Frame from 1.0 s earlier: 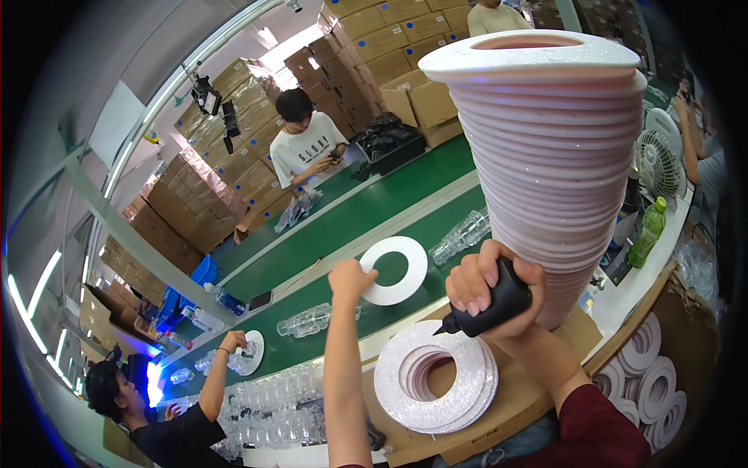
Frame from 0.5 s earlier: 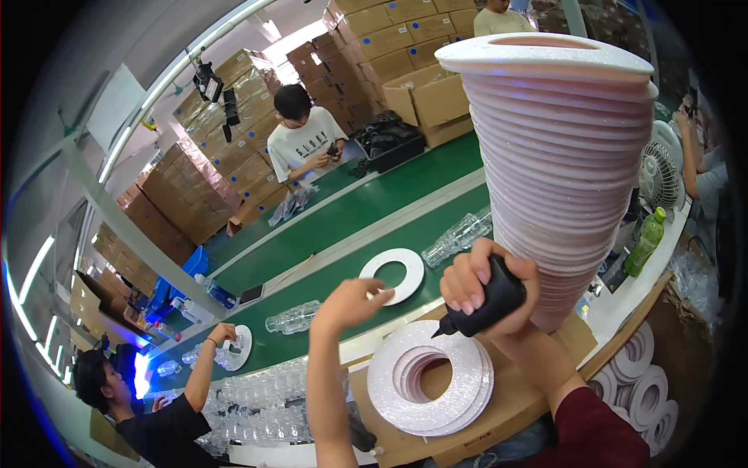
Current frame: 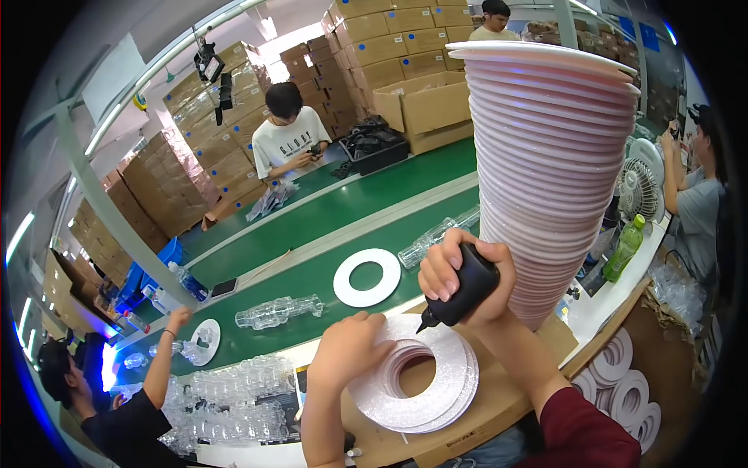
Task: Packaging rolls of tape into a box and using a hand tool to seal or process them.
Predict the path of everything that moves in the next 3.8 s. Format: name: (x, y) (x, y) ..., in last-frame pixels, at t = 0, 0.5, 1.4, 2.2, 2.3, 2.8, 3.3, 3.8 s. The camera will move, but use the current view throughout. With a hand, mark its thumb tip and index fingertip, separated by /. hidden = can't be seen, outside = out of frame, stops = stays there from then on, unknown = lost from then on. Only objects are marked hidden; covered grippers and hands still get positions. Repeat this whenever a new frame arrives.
black glue bottle: (466, 284) (451, 286) (437, 299) (432, 325) (429, 326) (425, 337) (419, 341) (420, 332)
flat white ring: (408, 370) (403, 364) (413, 344) (405, 343) (404, 343) (404, 343) (399, 345) (388, 343)
left hand: (390, 345)/(380, 322) (390, 345)/(384, 317) (389, 335)/(370, 321) (388, 333)/(366, 327) (388, 334)/(366, 329) (387, 338)/(362, 337) (384, 340)/(358, 340) (376, 321)/(355, 317)

